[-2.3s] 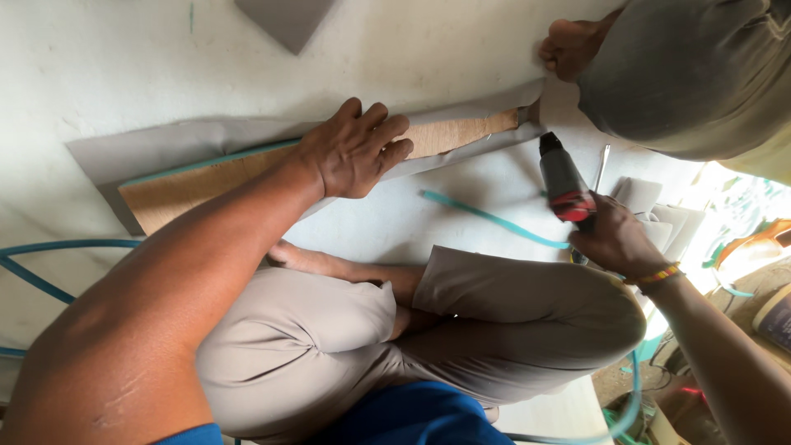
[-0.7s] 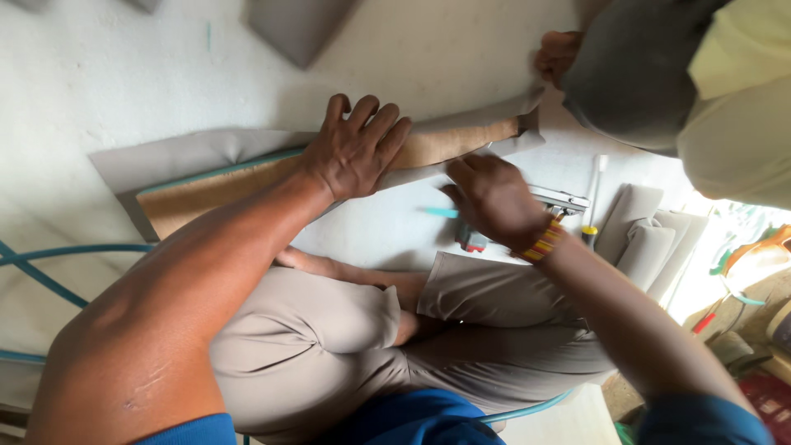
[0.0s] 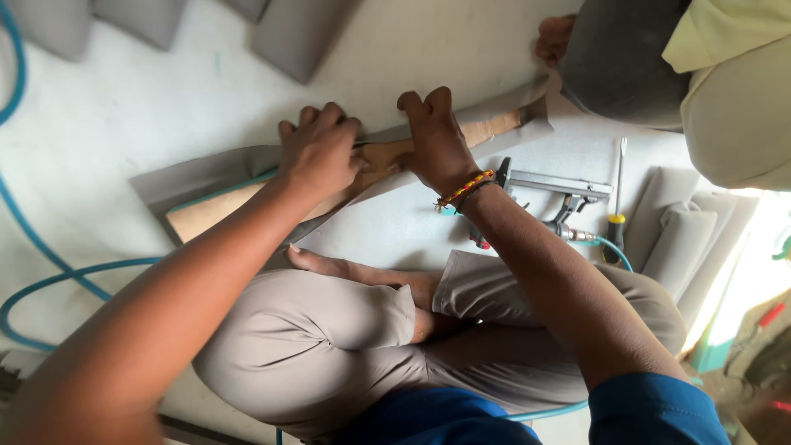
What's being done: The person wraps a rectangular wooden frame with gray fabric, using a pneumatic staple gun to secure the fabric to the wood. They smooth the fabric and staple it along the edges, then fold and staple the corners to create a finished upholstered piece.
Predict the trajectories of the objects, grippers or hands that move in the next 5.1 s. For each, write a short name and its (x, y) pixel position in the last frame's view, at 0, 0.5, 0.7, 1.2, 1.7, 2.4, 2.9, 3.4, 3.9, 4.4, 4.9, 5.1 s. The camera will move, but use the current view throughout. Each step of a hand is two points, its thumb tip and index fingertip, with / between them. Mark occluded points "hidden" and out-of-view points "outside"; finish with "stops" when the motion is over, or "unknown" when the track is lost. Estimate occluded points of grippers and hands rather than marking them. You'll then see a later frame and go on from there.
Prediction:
wooden board wrapped in gray fabric: (358, 168) (353, 163) (344, 165) (348, 163) (347, 166) (322, 155) (318, 159) (308, 151) (310, 158) (319, 155) (348, 164) (354, 168)
gray and red pneumatic staple gun: (538, 204) (538, 204) (538, 204) (538, 204) (538, 204) (504, 202) (509, 189) (437, 148) (424, 143) (536, 189) (549, 196) (549, 196)
left hand: (360, 167)/(353, 137) (345, 127)/(340, 113) (388, 187)/(361, 165) (361, 176)/(345, 162) (363, 179)/(355, 153) (362, 169)/(358, 128) (367, 163)/(361, 125) (363, 144)/(346, 120) (365, 152)/(354, 123) (362, 151)/(357, 121) (358, 179)/(350, 128) (355, 194)/(351, 139)
right hand: (395, 171)/(401, 107) (398, 168)/(388, 111) (394, 169)/(390, 116) (380, 134)/(379, 132) (390, 163)/(389, 160) (481, 213)/(490, 199) (502, 231)/(510, 206) (440, 186)/(449, 156) (429, 180)/(444, 156) (553, 235)/(551, 199) (395, 173)/(399, 137) (391, 174)/(393, 137)

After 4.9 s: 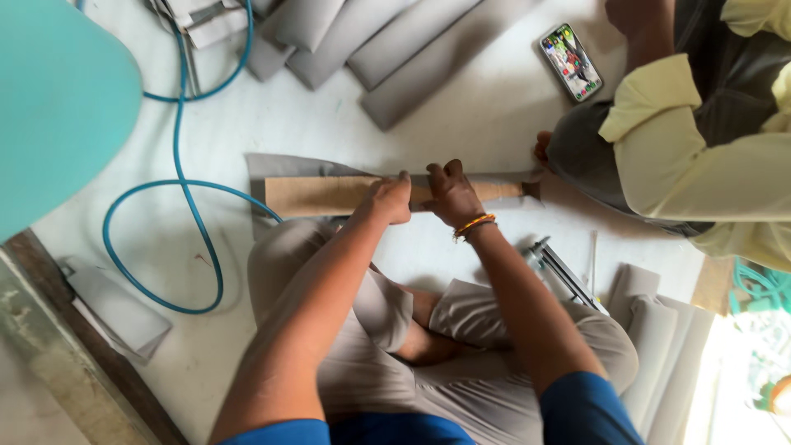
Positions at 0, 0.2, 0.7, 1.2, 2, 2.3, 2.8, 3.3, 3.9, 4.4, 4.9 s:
wooden board wrapped in gray fabric: (393, 193) (397, 196) (393, 194) (394, 192) (414, 185) (413, 188) (414, 186) (414, 181) (413, 184) (417, 183) (426, 187)
left hand: (397, 206)/(401, 173) (392, 216)/(399, 181) (322, 200)/(314, 145) (326, 193)/(336, 147) (329, 180)/(307, 130) (292, 159)/(283, 148) (287, 164)/(281, 132) (321, 186)/(303, 161) (327, 201)/(324, 192) (337, 215)/(336, 189) (343, 207)/(339, 196)
right hand: (425, 207)/(434, 180) (423, 204)/(430, 176) (426, 207)/(432, 179) (432, 208)/(444, 179) (342, 163)/(352, 137) (340, 157)/(345, 130) (344, 158)/(350, 128) (338, 159)/(346, 129) (337, 163)/(338, 139) (330, 159)/(332, 134) (330, 176)/(331, 175)

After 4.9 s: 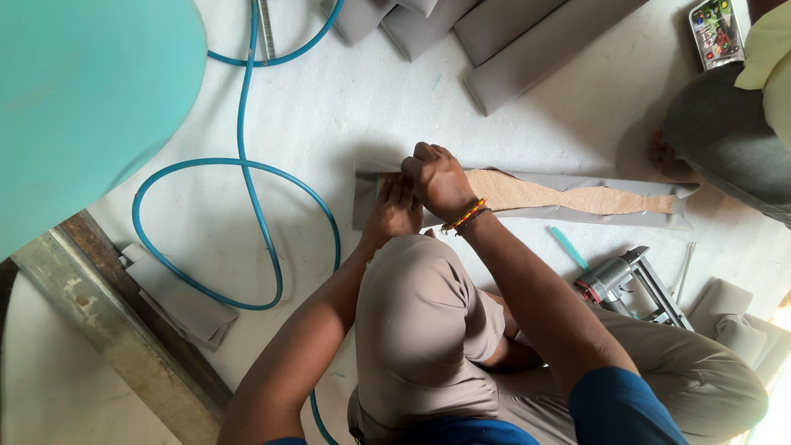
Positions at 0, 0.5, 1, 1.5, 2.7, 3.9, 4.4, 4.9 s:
wooden board wrapped in gray fabric: (519, 194) (530, 182) (531, 183) (516, 180) (512, 180) (490, 177) (530, 152) (548, 169)
gray and red pneumatic staple gun: (625, 283) (625, 283) (625, 283) (625, 283) (731, 293) (509, 189) (666, 250) (642, 276)
left hand: (417, 204)/(412, 191) (408, 190)/(405, 182) (418, 197)/(405, 163) (418, 198)/(402, 162) (413, 189)/(403, 160) (424, 194)/(409, 157) (435, 184)/(414, 154) (429, 195)/(427, 161)
right hand: (412, 173)/(414, 171) (416, 190)/(410, 173) (437, 196)/(429, 185) (683, 324)/(694, 331) (737, 323)/(730, 297) (495, 210)/(516, 181) (646, 283)/(663, 242) (550, 266)/(557, 260)

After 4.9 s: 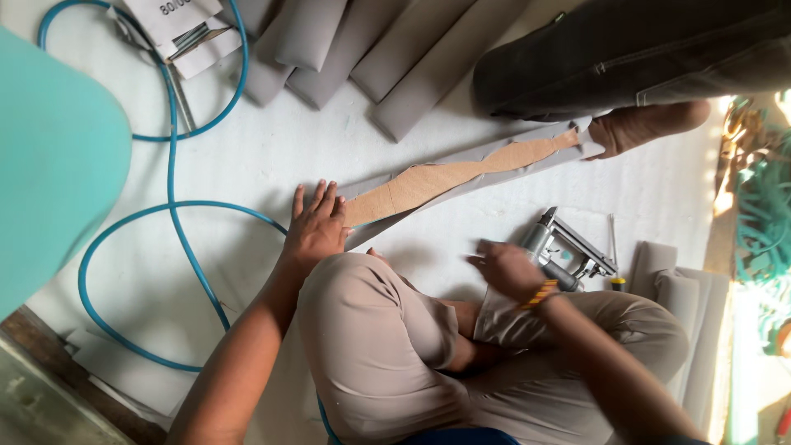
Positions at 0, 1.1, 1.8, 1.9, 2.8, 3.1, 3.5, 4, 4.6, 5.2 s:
wooden board wrapped in gray fabric: (447, 178) (460, 171) (458, 167) (461, 169) (431, 174) (424, 178) (422, 172) (427, 178) (412, 164) (406, 181)
gray and red pneumatic staple gun: (562, 250) (562, 250) (562, 250) (562, 250) (525, 238) (485, 237) (395, 228) (462, 223) (564, 238) (523, 237)
left hand: (349, 230)/(338, 199) (350, 235)/(353, 216) (347, 224)/(350, 216) (344, 226)/(348, 220) (345, 218)/(338, 221) (343, 216)/(337, 219) (340, 210)/(337, 214) (342, 206)/(338, 207) (370, 179)/(363, 145) (379, 198)/(378, 158)
right hand: (480, 262)/(485, 255) (357, 215)/(354, 233) (355, 217)/(361, 232) (357, 218)/(358, 233) (527, 266)/(534, 253) (492, 262)/(489, 244) (408, 249)/(407, 232) (479, 234)/(471, 222) (566, 270)/(577, 249) (529, 272)/(536, 255)

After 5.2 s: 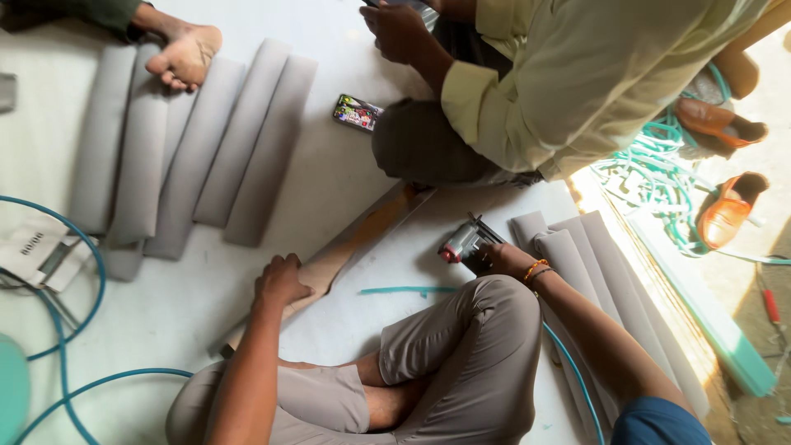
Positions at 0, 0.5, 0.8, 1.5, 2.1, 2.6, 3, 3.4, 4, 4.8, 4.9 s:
wooden board wrapped in gray fabric: (329, 266) (329, 280) (270, 278) (350, 160) outside outside outside (324, 322) (328, 270) (331, 330) (330, 337)
gray and red pneumatic staple gun: (472, 245) (463, 245) (459, 250) (517, 348) stops
left hand: (312, 293)/(296, 263) (307, 309)/(297, 273) (219, 290)/(227, 260) (366, 325)/(321, 297) outside outside outside (395, 435)/(338, 420) (373, 377)/(329, 350) (337, 313)/(244, 268) (338, 321)/(241, 275)
right hand: (481, 275)/(480, 256) (478, 269)/(472, 260) (473, 261)/(475, 255) (461, 335)/(467, 297) (479, 277)/(483, 263) (458, 329)/(459, 317) (498, 387)/(499, 356) (511, 381)/(511, 369) (347, 196)/(309, 195) (326, 273)/(301, 259) (329, 276)/(304, 263)

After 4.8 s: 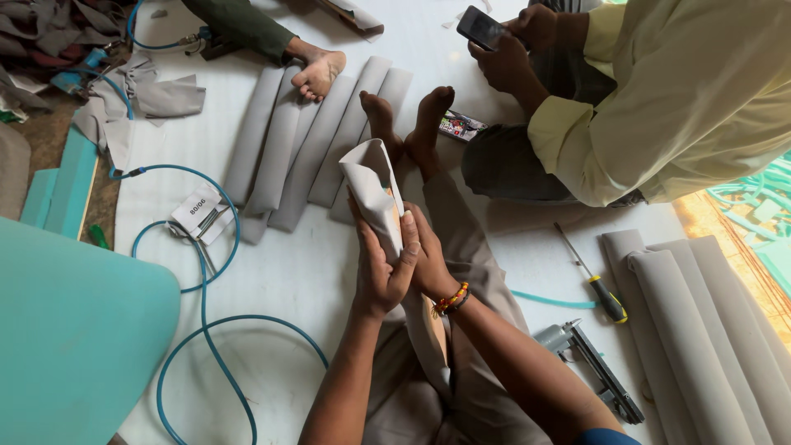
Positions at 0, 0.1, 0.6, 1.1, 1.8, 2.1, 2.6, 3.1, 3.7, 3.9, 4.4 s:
wooden board wrapped in gray fabric: (405, 260) (404, 262) (391, 259) (383, 253) (371, 241) (367, 237) (369, 235) (373, 232) (366, 234) (366, 231) (365, 237)
left hand: (411, 239)/(352, 195) (410, 243)/(350, 197) (388, 272)/(343, 208) (410, 252)/(339, 214) (392, 255)/(334, 211) (384, 252)/(330, 210) (392, 252)/(334, 209) (393, 248)/(333, 208) (399, 262)/(330, 211) (405, 257)/(327, 209) (358, 211)/(330, 202)
right hand: (408, 217)/(391, 208) (409, 218)/(392, 211) (378, 206)/(377, 201) (343, 199)/(356, 191) (353, 169)/(380, 184) (368, 174)/(379, 191) (372, 181)/(378, 188) (371, 180)/(379, 201) (370, 176)/(375, 199) (371, 175)/(376, 199) (354, 182)/(364, 202)

